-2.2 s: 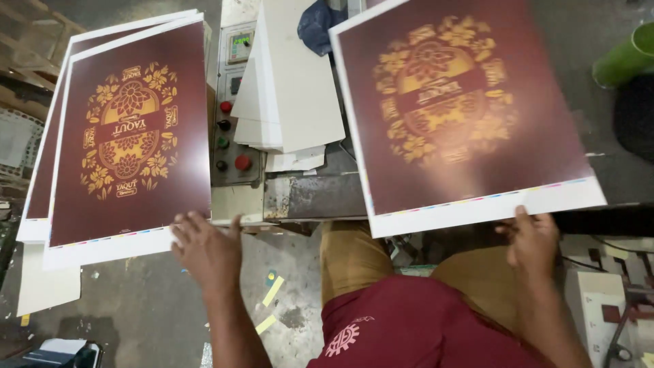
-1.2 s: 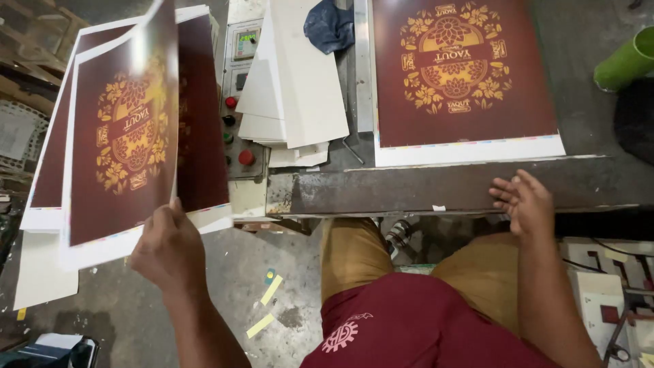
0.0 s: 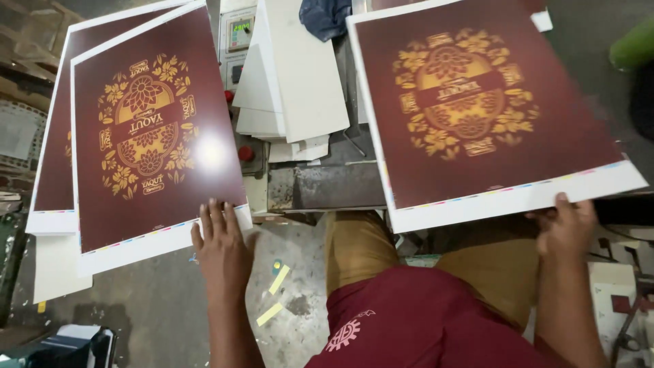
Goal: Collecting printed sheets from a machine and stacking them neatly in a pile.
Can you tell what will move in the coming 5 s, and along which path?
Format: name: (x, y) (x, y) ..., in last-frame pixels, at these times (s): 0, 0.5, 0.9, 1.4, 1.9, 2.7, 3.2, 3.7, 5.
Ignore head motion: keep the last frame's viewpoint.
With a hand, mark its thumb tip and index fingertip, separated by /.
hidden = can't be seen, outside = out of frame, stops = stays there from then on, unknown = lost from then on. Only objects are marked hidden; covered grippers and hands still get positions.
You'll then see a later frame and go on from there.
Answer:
maroon and gold printed sheet: (462, 94) (497, 106) (476, 74) (460, 32) (460, 32) hidden hidden hidden hidden
maroon and gold printed sheet: (146, 125) (183, 129) (200, 120) (241, 123) (347, 99) (490, 105) (479, 103) (461, 56) hidden
maroon and gold printed sheet: hidden (109, 119) (109, 119) (109, 119) (109, 119) (109, 119) (145, 105) (135, 121) (459, 98)
left hand: (255, 231)/(227, 205) (246, 201)/(243, 200) (277, 191)/(275, 186) (334, 196)/(332, 187) (411, 205)/(403, 182) (186, 217)/(166, 211) (120, 212)/(121, 232) (130, 219)/(136, 235) (218, 214)/(193, 208)
right hand: (559, 193)/(563, 181) (568, 218)/(572, 205) (537, 166)/(536, 160) (456, 186)/(454, 171) (429, 192)/(426, 186) (565, 219)/(569, 209) (545, 214)/(549, 202) (524, 166)/(532, 155) (544, 200)/(548, 187)

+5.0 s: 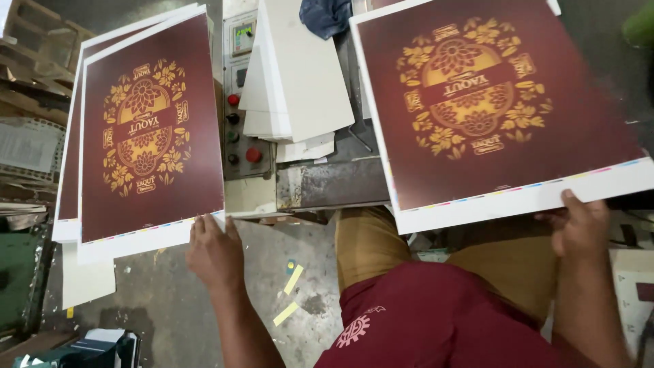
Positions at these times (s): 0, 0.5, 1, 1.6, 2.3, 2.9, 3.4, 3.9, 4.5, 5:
maroon and gold printed sheet: (468, 90) (489, 102) (472, 66) (466, 19) (466, 19) hidden hidden hidden hidden hidden
maroon and gold printed sheet: (145, 127) (169, 133) (152, 140) (288, 168) (437, 101) (497, 108) (476, 87) (469, 35) stops
maroon and gold printed sheet: hidden hidden (147, 139) (147, 139) (147, 139) (147, 129) (146, 141) (145, 129) (306, 146) (452, 107)
left hand: (229, 220)/(204, 215) (222, 215)/(214, 228) (184, 219)/(188, 229) (399, 175)/(392, 186) (267, 213)/(235, 198) (219, 223)/(214, 230) (189, 218)/(181, 234) (237, 207)/(238, 203) (423, 199)/(409, 187) (259, 231)/(224, 206)
right hand: (563, 191)/(567, 177) (571, 212)/(573, 202) (549, 177)/(550, 167) (402, 224)/(396, 200) (544, 185)/(550, 171) (593, 215)/(597, 206) (549, 168)/(550, 159) (495, 181)/(496, 165) (427, 193)/(418, 190) (556, 192)/(560, 178)

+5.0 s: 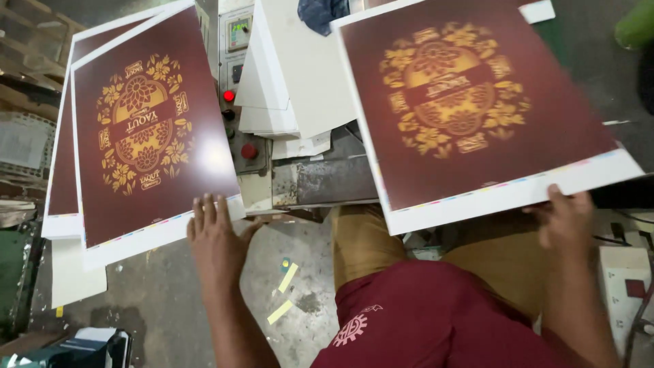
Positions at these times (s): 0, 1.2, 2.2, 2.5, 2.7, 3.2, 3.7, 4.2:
maroon and gold printed sheet: (450, 90) (492, 32) (492, 32) (492, 32) hidden hidden hidden hidden
maroon and gold printed sheet: (143, 125) (183, 138) (397, 107) (455, 98) (476, 93) (488, 100) (456, 51) (447, 12)
maroon and gold printed sheet: hidden (103, 124) (103, 124) (103, 124) (103, 124) (130, 120) (169, 138) (244, 137)
left hand: (255, 222)/(219, 196) (260, 192)/(258, 193) (291, 179)/(283, 168) (195, 210)/(164, 209) (182, 221)/(156, 218) (149, 208)/(154, 232) (255, 199)/(251, 212) (371, 179)/(366, 181)
right hand: (551, 185)/(555, 172) (538, 163)/(543, 151) (492, 183)/(492, 172) (556, 193)/(571, 164) (580, 197)/(577, 184) (564, 208)/(568, 198) (513, 141)/(513, 136) (418, 202)/(413, 183)

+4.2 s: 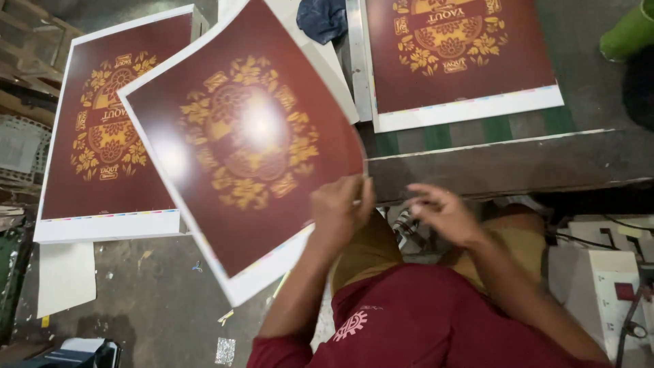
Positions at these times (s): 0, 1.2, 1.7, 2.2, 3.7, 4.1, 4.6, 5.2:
maroon and gold printed sheet: (245, 135) (483, 100) (464, 91) (456, 40) hidden hidden hidden hidden
maroon and gold printed sheet: (114, 118) (114, 118) (147, 112) (133, 115) (478, 98) (457, 88) (445, 29) (445, 29)
maroon and gold printed sheet: hidden hidden hidden (183, 117) (157, 124) (159, 122) (145, 124) (274, 131)
left hand: (369, 181)/(364, 183) (181, 217)/(150, 212) (118, 212)/(108, 229) (153, 209)/(154, 224) (214, 206)/(212, 196) (225, 208)/(222, 196) (185, 198)/(184, 202) (396, 203)/(394, 187)
right hand: (415, 206)/(410, 188) (568, 220)/(568, 210) (540, 193)/(542, 184) (526, 173)/(542, 161) (574, 217)/(576, 207) (543, 200)/(548, 188) (534, 167)/(534, 154) (401, 189)/(383, 193)

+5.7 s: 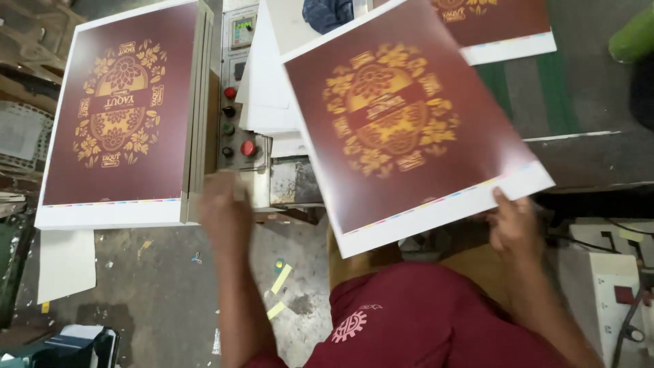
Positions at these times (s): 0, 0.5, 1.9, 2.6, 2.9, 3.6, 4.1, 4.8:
maroon and gold printed sheet: (388, 110) (486, 104) outside outside outside hidden hidden hidden
maroon and gold printed sheet: (120, 104) (120, 104) (219, 132) (391, 93) (465, 93) (474, 82) (464, 39) (464, 39)
maroon and gold printed sheet: hidden hidden (117, 111) (117, 111) (117, 111) (163, 107) (132, 102) (318, 120)
left hand: (239, 185)/(234, 175) (190, 208)/(158, 202) (334, 173)/(328, 186) (281, 183)/(267, 171) (222, 205)/(190, 198) (187, 192)/(181, 208) (157, 197)/(165, 197) (430, 198)/(415, 186)
right hand: (493, 193)/(494, 182) (589, 215)/(603, 195) (423, 196)/(418, 180) (485, 181)/(487, 169) (553, 196)/(560, 184) (547, 188)/(551, 176) (536, 174)/(546, 162) (416, 196)/(415, 188)

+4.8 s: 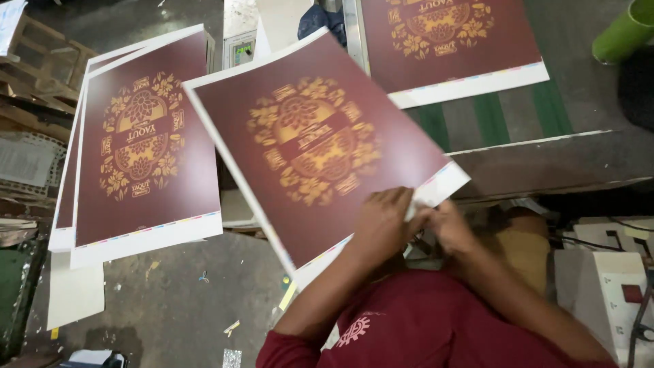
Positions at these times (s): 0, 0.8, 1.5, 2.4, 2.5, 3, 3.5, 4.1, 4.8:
maroon and gold printed sheet: (312, 140) (478, 108) (453, 74) (433, 19) (433, 19) hidden hidden hidden hidden
maroon and gold printed sheet: (143, 135) (146, 126) (171, 138) (295, 137) (309, 133) (452, 103) (481, 111) (450, 79) (435, 33)
maroon and gold printed sheet: hidden hidden (118, 149) (118, 149) (118, 149) (118, 149) (118, 149) (138, 133) (246, 158)
left hand: (425, 210)/(411, 199) (201, 223)/(197, 235) (242, 200)/(238, 217) (422, 199)/(409, 189) (403, 201)/(389, 187) (209, 214)/(165, 217) (186, 229)/(171, 227) (138, 219)/(138, 236) (374, 181)/(365, 193)
right hand: (415, 208)/(414, 200) (575, 211)/(582, 199) (531, 164)/(530, 159) (403, 209)/(401, 201) (418, 201)/(413, 197) (545, 203)/(549, 190) (570, 221)/(570, 215) (520, 168)/(520, 161) (387, 236)/(381, 211)

